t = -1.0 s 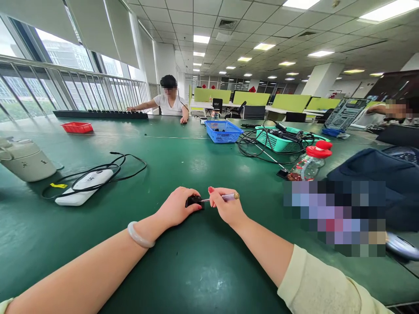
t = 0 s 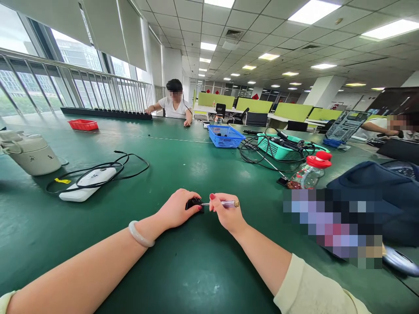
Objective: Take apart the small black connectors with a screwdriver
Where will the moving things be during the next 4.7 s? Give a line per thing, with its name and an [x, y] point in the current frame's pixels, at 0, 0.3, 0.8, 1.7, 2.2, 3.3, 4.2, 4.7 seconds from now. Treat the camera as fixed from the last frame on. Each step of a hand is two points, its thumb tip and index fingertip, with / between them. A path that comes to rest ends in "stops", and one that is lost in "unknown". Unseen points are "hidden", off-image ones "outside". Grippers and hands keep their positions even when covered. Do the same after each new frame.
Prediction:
screwdriver with clear purple handle and gold cap: [222, 204] [222, 204] [223, 204] [222, 207] [215, 219] [221, 206] stops
right hand: [210, 194]/[213, 214] [210, 195]/[213, 214] [212, 192]/[213, 213] [208, 197]/[212, 217] [201, 209]/[210, 224] [210, 196]/[212, 215] [206, 199]/[211, 218] [209, 196]/[212, 215]

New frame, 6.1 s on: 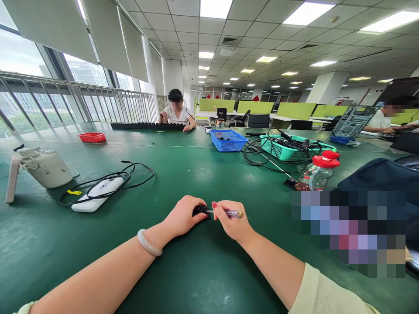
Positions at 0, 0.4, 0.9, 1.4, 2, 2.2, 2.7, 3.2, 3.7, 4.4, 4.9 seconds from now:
screwdriver with clear purple handle and gold cap: [227, 213] [218, 234] [228, 213] [228, 213] [223, 225] [220, 230] [214, 238] [214, 241] [230, 202] [229, 208] [229, 211]
right hand: [214, 203]/[218, 222] [199, 226]/[212, 235] [213, 203]/[219, 222] [213, 203]/[219, 222] [207, 214]/[217, 229] [205, 217]/[215, 230] [199, 224]/[208, 232] [198, 224]/[208, 230] [219, 197]/[217, 202] [233, 190]/[225, 210] [227, 198]/[222, 215]

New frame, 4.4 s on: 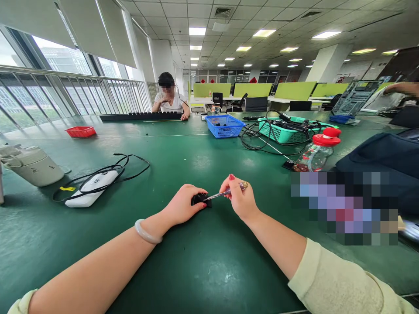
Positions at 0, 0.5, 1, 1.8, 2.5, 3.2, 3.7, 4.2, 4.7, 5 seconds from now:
screwdriver with clear purple handle and gold cap: [226, 193] [226, 196] [223, 198] [227, 173] [225, 179] [223, 181] [223, 183] [221, 185] [211, 202] [208, 210]
right hand: [229, 175]/[222, 196] [224, 183]/[219, 201] [216, 192]/[215, 204] [222, 175]/[226, 173] [229, 170]/[236, 165] [224, 174]/[233, 168] [221, 182]/[227, 174] [220, 186]/[222, 177] [210, 201]/[206, 203] [210, 206]/[202, 211]

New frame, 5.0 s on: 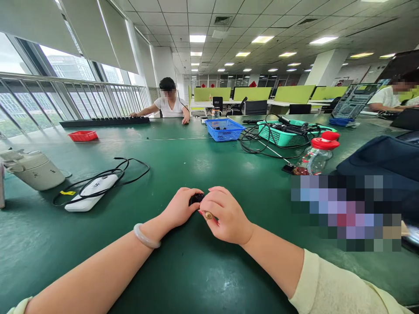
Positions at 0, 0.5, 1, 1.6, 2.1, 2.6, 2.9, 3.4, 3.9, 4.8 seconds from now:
screwdriver with clear purple handle and gold cap: [207, 215] [214, 205] [200, 225] [219, 202] [223, 193] [218, 201] [203, 227] [221, 195] [207, 224] [225, 190]
right hand: [208, 210]/[200, 215] [213, 202]/[209, 205] [202, 223]/[194, 229] [215, 201]/[215, 203] [219, 192]/[219, 193] [214, 201]/[212, 204] [205, 221]/[195, 230] [215, 195]/[217, 197] [209, 218]/[202, 227] [223, 189]/[227, 187]

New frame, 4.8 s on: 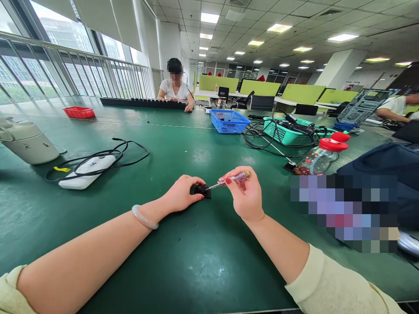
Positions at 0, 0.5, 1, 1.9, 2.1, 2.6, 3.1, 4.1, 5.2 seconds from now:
screwdriver with clear purple handle and gold cap: [229, 181] [227, 183] [215, 201] [202, 217] [209, 192] [231, 177] [230, 177] [231, 179] [232, 181]
right hand: [227, 179]/[232, 177] [223, 181]/[225, 181] [212, 199]/[208, 203] [204, 215]/[197, 223] [208, 202]/[203, 208] [229, 172]/[239, 170] [230, 167]/[239, 170] [229, 169]/[239, 171] [229, 170]/[237, 176]

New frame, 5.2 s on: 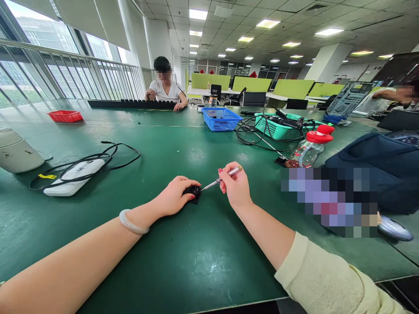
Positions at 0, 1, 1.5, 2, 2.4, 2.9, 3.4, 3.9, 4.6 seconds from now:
screwdriver with clear purple handle and gold cap: [221, 179] [220, 178] [220, 179] [209, 181] [219, 177] [215, 178] [220, 174] stops
small black connector: [192, 194] [192, 191] [191, 191] [190, 191] [192, 194] [194, 193] [203, 190] [203, 190] [195, 192]
left hand: [193, 195]/[201, 186] [196, 194]/[198, 185] [196, 195]/[198, 186] [198, 197]/[197, 185] [199, 206]/[201, 185] [193, 192]/[200, 184] [192, 186]/[198, 181] [193, 185]/[200, 174] [187, 187]/[196, 181]
right hand: [218, 168]/[226, 174] [221, 166]/[228, 172] [221, 167]/[228, 174] [210, 173]/[216, 176] [220, 165]/[225, 166] [212, 171]/[218, 167] [219, 167]/[226, 162] [213, 171]/[219, 164] [217, 170]/[223, 158]

